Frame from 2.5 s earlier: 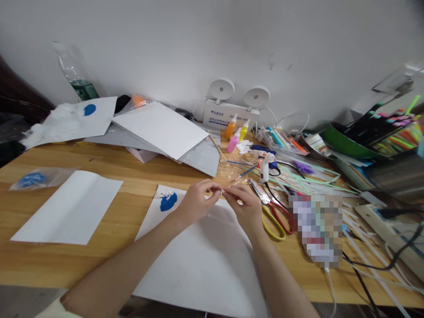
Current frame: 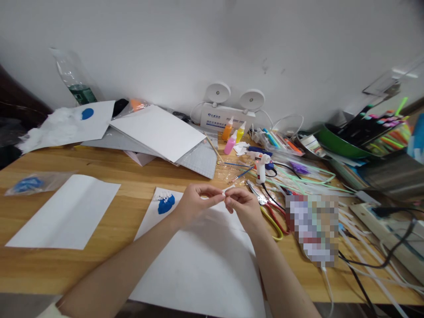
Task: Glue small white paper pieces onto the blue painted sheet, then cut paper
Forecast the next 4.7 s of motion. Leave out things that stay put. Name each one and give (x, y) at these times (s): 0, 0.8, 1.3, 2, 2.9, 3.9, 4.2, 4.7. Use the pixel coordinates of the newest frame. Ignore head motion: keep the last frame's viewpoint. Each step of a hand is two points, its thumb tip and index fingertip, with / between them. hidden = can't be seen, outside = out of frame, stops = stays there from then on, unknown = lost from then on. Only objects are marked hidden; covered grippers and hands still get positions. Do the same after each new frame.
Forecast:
small white paper piece: (224, 194) (220, 196) (218, 193) (203, 175) (189, 166) (214, 277) (215, 271) (218, 238)
left hand: (224, 197)/(224, 197) (220, 197)/(220, 198) (217, 193)/(215, 194) (204, 175)/(203, 179) (186, 165)/(188, 168) (219, 286)/(219, 282) (217, 276)/(221, 281) (218, 244)/(219, 244)
right hand: (224, 199)/(226, 196) (220, 199)/(220, 199) (229, 196)/(228, 196) (257, 194)/(261, 213) (262, 189)/(256, 192) outside (303, 211)/(295, 201) (258, 173)/(265, 168)

